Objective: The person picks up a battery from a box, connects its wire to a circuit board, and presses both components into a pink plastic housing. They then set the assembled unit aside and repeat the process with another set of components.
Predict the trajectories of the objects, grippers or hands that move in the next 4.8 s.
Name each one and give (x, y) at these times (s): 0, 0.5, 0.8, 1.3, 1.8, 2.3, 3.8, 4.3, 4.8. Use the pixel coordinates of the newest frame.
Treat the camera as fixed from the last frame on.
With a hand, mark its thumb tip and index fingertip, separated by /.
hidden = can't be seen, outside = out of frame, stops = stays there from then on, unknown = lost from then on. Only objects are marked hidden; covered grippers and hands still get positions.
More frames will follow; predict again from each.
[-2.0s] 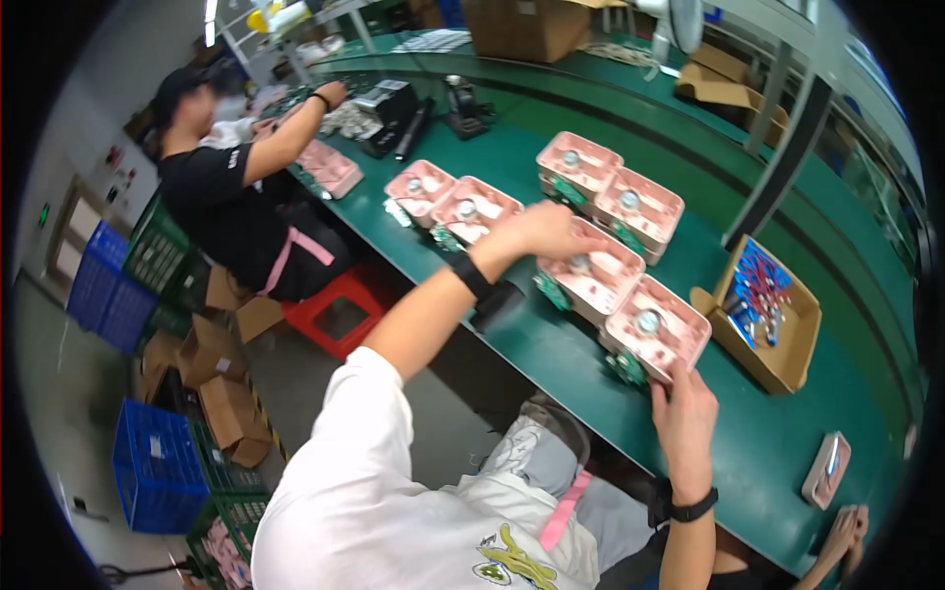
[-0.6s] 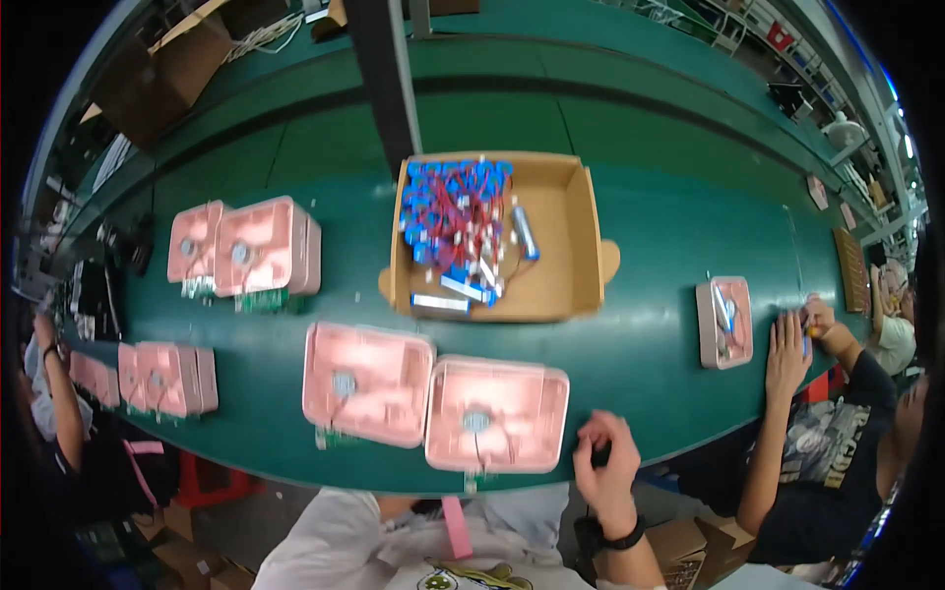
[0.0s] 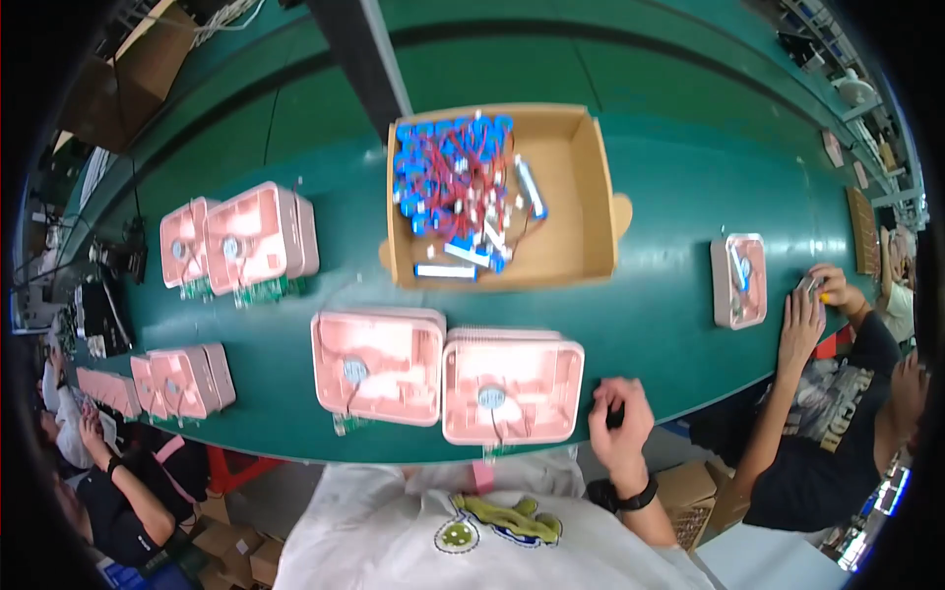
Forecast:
pink plastic housing with speaker: (511, 389) (503, 363) (508, 380) (546, 398) (544, 410) (541, 419) (527, 495) stops
blue battery with wire: (444, 271) (444, 271) (444, 271) (444, 271) (444, 271) (444, 271) (444, 271) (444, 271) (534, 256)
green circuit board: (499, 451) (499, 451) (495, 445) (489, 423) (485, 407) (484, 398) (481, 394) stops
left hand: (541, 450)/(534, 447) (467, 489)/(464, 478) (498, 432)/(484, 427) (494, 398)/(476, 389) (490, 392)/(475, 379) (488, 387)/(474, 373) (483, 383)/(482, 363) stops
right hand: (606, 397)/(607, 387) (542, 423)/(518, 423) (517, 411)/(509, 407) (573, 361)/(562, 352) (558, 383)/(548, 373) (555, 356)/(550, 355) (512, 364)/(515, 357) (549, 221)/(527, 212) (543, 182)/(545, 165)

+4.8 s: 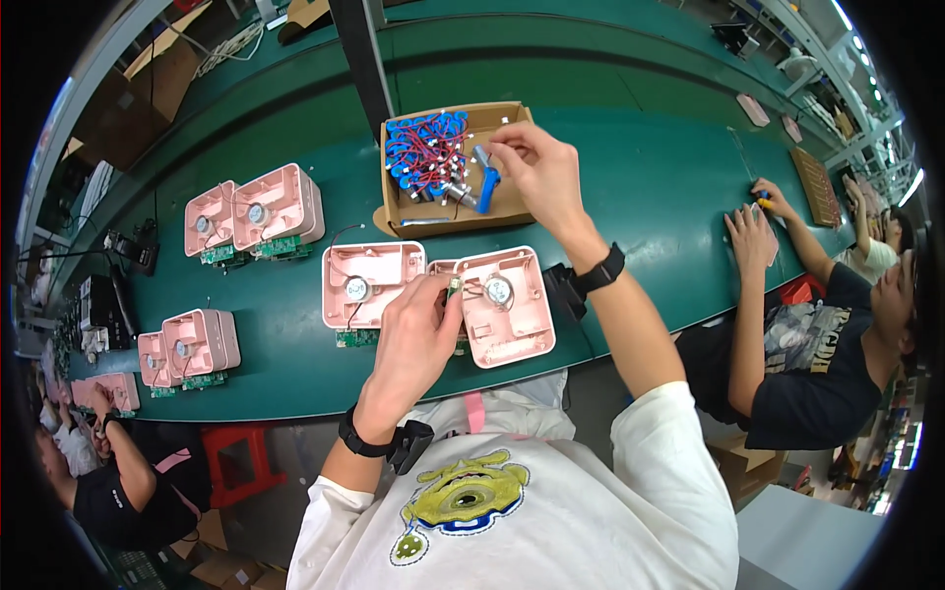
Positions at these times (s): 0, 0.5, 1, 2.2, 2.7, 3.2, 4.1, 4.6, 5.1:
pink plastic housing with speaker: (505, 305) (505, 305) (505, 305) (505, 305) (505, 305) (505, 305) (505, 305) (505, 305) (501, 326)
blue battery with wire: (487, 189) (515, 212) (515, 243) (483, 254) (480, 259) (480, 258) (509, 249) (509, 255) (485, 273)
green circuit board: (453, 286) (453, 284) (453, 280) (464, 279) (463, 280) (465, 281) (467, 263) (467, 308) (490, 346)
left hand: (457, 298)/(452, 283) (456, 294)/(449, 281) (458, 293)/(451, 280) (463, 293)/(459, 275) (462, 293)/(459, 279) (464, 293)/(458, 279) (465, 273)/(461, 256) (471, 294)/(463, 277) (483, 375)/(470, 339)
right hand: (492, 147)/(493, 137) (535, 142)/(519, 140) (500, 261)/(495, 256) (489, 284)/(491, 282) (489, 283)/(489, 282) (488, 282)/(486, 284) (522, 251)/(506, 242) (506, 240)/(495, 232) (498, 327)/(489, 314)

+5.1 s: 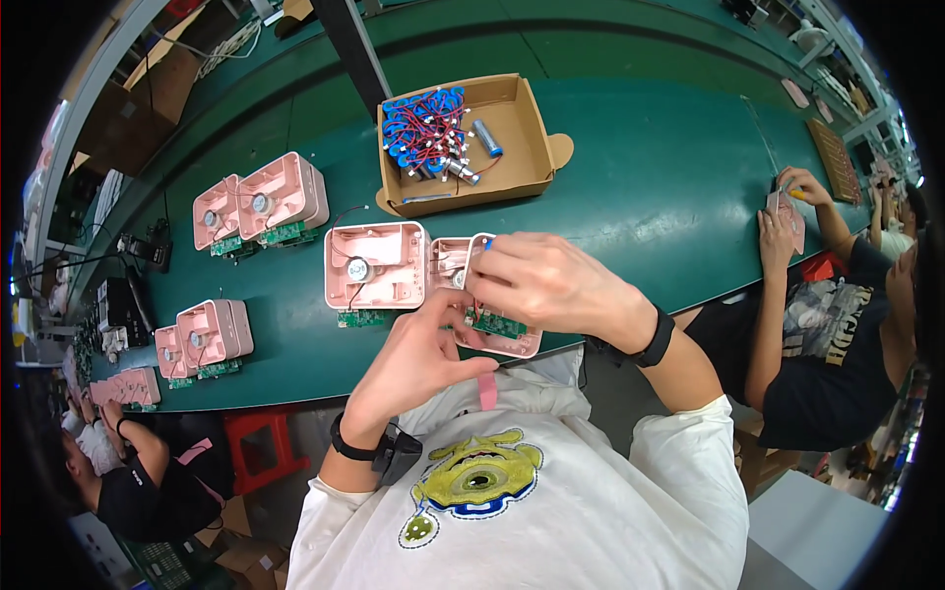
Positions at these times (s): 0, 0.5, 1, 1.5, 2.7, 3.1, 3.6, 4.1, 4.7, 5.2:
pink plastic housing with speaker: (502, 299) (512, 282) (540, 263) (652, 209) (659, 210) stops
pink plastic housing with speaker: (449, 263) (449, 263) (449, 263) (449, 263) (494, 295) (510, 286) (567, 287) (565, 288) (554, 291) (554, 291)
blue battery with wire: (487, 246) (487, 264) (514, 268) (639, 202) stops
green circuit board: (495, 322) (511, 318) hidden hidden (674, 231) stops
green circuit board: hidden hidden (474, 321) (474, 321) (455, 303) (465, 270) (513, 254) (517, 262) (519, 266) (525, 268)
left hand: (488, 351)/(475, 314) (487, 356)/(486, 312) (449, 361)/(439, 327) (476, 322)/(437, 286) (421, 301)/(415, 282) (475, 316)/(479, 296) (510, 270)/(501, 244) (522, 269)/(509, 263) (528, 273)/(526, 255) (528, 274)/(529, 256)
right hand: (502, 301)/(491, 287) (502, 354)/(524, 279) (523, 303)/(558, 254) (615, 223)/(635, 192) (492, 247)/(491, 242) (557, 243)/(547, 247) (587, 236)/(574, 230) (585, 235)/(576, 235) (548, 266)/(550, 264) (548, 263)/(547, 265)

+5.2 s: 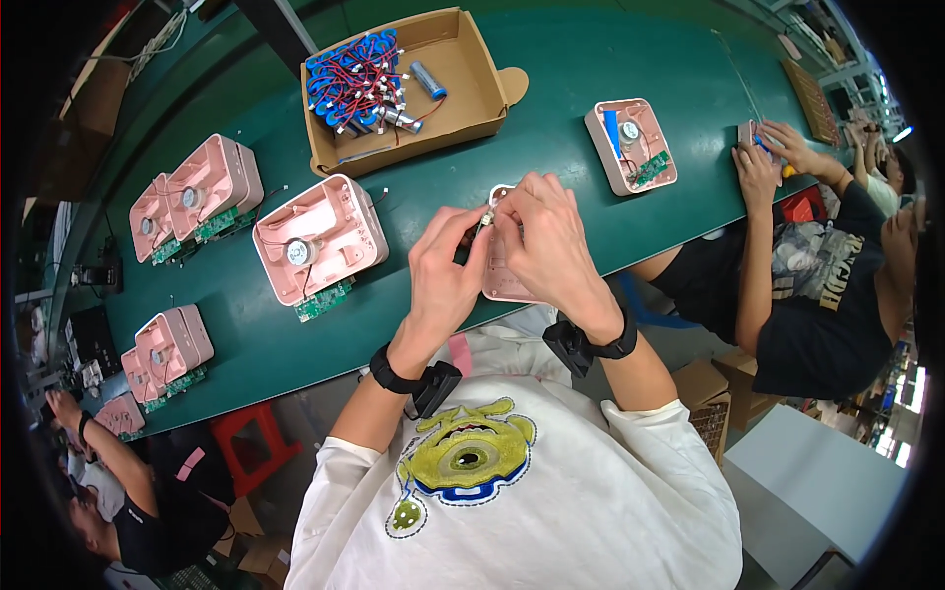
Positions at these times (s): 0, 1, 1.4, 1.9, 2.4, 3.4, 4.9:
blue battery with wire: (428, 80) hidden hidden (515, 139) (532, 200) hidden hidden
green circuit board: (483, 221) (454, 231) (455, 225) (466, 218) (462, 201) (464, 216) (472, 221)
left hand: (487, 229)/(485, 208) (470, 236)/(467, 218) (464, 234)/(463, 219) (475, 227)/(475, 213) (469, 207)/(462, 197) (473, 226)/(465, 211) (478, 232)/(472, 218)
right hand: (508, 214)/(507, 216) (400, 145)/(397, 132) (418, 103)/(417, 98) (547, 91)/(529, 83) (536, 164)/(535, 166) (504, 187)/(506, 187) (494, 218)/(499, 216)

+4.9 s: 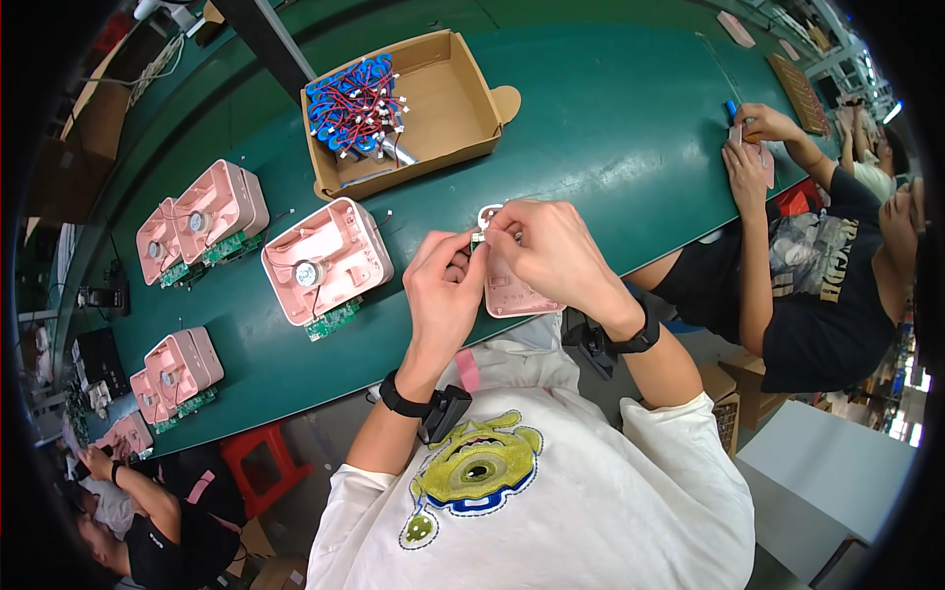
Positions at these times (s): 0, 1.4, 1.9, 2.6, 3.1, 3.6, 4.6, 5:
pink plastic housing with speaker: (520, 265) (520, 265) (520, 265) (520, 265) (516, 251) (557, 203) (741, 146) (741, 146)
pink plastic housing with speaker: (325, 261) (325, 261) (325, 261) (325, 261) (325, 261) (325, 261) (482, 312) (516, 284)
blue battery with wire: hidden hidden hidden hidden (502, 206) (536, 177) (640, 106) hidden
green circuit board: (477, 239) (482, 242) (480, 243) (476, 242) (508, 280) hidden hidden hidden
left hand: (483, 250)/(476, 237) (489, 250)/(484, 233) (484, 251)/(479, 234) (481, 251)/(474, 232) (497, 267)/(492, 256) (447, 329)/(458, 295) (441, 276)/(438, 277) (467, 246)/(466, 234)
right hand: (499, 235)/(503, 233) (504, 229)/(506, 232) (498, 239)/(500, 233) (501, 244)/(503, 223) (537, 301)/(528, 193) (563, 242)/(585, 169) (476, 221)/(462, 229) (537, 206)/(512, 200)

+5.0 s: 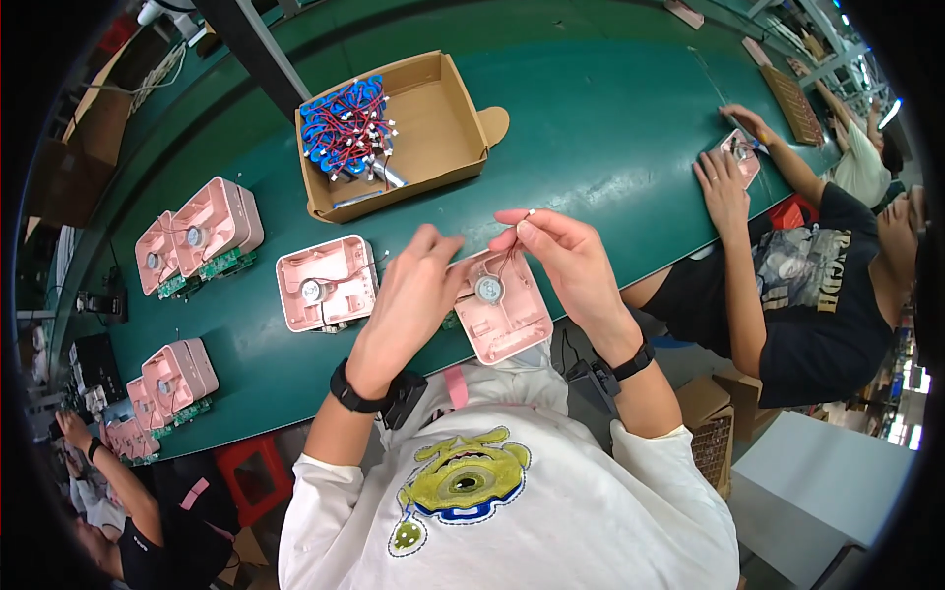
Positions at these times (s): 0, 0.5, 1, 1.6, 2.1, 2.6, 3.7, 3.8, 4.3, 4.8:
pink plastic housing with speaker: (501, 305) (495, 301) (473, 306) stops
blue battery with wire: hidden hidden hidden hidden hidden (383, 170) (495, 260) (490, 260) (467, 260) (468, 253)
green circuit board: hidden (449, 298) (454, 292) (457, 296) (458, 294) (457, 289) (445, 271) (445, 276) (452, 286) (456, 287)
left hand: (455, 267)/(454, 254) (454, 308)/(438, 277) (457, 301)/(445, 287) (460, 306)/(452, 291) (461, 301)/(452, 285) (463, 299)/(452, 283) (449, 281)/(440, 270) (452, 285)/(441, 277) (455, 294)/(440, 291) (459, 295)/(443, 292)
right hand: (522, 228)/(498, 222) (511, 244)/(502, 248) (476, 294)/(483, 286) (476, 292)/(481, 288) (473, 282)/(475, 282) (394, 161)/(404, 154) (498, 238)/(496, 229) (492, 235)/(492, 226) (476, 270)/(477, 262) (476, 283)/(481, 279)

